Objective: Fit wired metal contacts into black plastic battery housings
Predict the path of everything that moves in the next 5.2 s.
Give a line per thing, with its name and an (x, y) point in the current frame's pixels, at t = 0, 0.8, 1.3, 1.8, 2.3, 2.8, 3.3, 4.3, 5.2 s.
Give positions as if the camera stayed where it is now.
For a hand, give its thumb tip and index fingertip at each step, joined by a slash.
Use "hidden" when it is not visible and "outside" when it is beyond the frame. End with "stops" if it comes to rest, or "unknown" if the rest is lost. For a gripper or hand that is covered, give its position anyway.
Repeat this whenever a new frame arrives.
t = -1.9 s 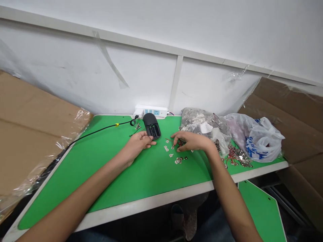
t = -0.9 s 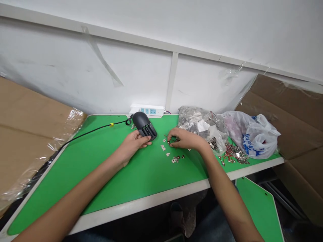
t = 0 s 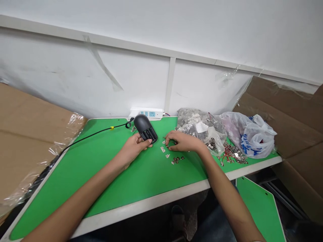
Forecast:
black plastic battery housing: (145, 128) (146, 130) (146, 130) (147, 130) (148, 130) (148, 130) (148, 130) (148, 130) (152, 134)
right hand: (170, 149)/(167, 147) (172, 146)/(168, 146) (172, 143)/(169, 144) (169, 139)/(169, 139) (168, 139)/(168, 139) (167, 141)/(167, 140) (166, 141)/(167, 141) (166, 142)/(167, 141) (159, 144)/(163, 141)

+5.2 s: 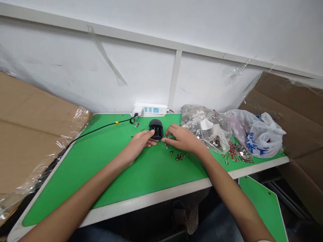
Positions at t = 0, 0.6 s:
left hand: (157, 130)/(157, 137) (163, 137)/(162, 134)

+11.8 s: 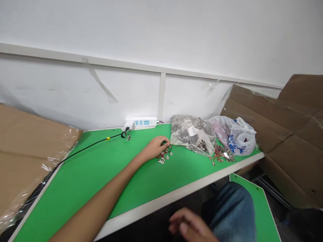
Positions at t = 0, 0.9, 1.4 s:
left hand: (171, 144)/(170, 146) (166, 138)/(165, 139) (166, 137)/(164, 137)
right hand: (180, 229)/(169, 225) (222, 147)/(224, 143) (222, 151)/(224, 147)

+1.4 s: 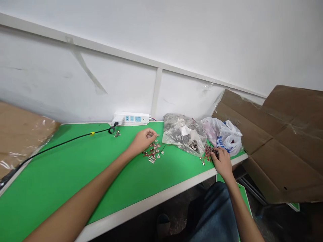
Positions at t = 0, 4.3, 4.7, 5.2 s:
black plastic battery housing: hidden hidden (137, 117) (146, 119)
wired metal contact: (155, 136) (147, 131) (132, 130) hidden
left hand: (158, 136)/(156, 136) (149, 133)/(147, 129) (141, 126)/(138, 127) (144, 127)/(145, 127)

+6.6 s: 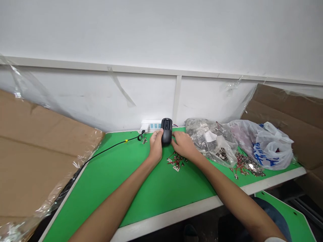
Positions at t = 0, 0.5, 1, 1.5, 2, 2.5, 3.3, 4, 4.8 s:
black plastic battery housing: (167, 131) (168, 131) (164, 130) (160, 132) (159, 141) (162, 146) (166, 153) (166, 155) (167, 156)
wired metal contact: hidden hidden (172, 142) (172, 137) (170, 133) (170, 132) (169, 134) (166, 136) (167, 138)
left hand: (163, 129)/(164, 134) (174, 136)/(168, 129) (170, 134)/(166, 129) (162, 129)/(161, 128) (157, 131)/(153, 124) (161, 130)/(164, 131) (166, 132)/(169, 136) (166, 131)/(171, 137) (167, 135)/(171, 138)
right hand: (172, 139)/(172, 138) (173, 141)/(173, 141) (173, 144)/(174, 143) (174, 138)/(172, 139) (172, 134)/(170, 134) (172, 133)/(171, 135) (171, 137)/(171, 132) (168, 139)/(168, 135) (169, 141)/(168, 136)

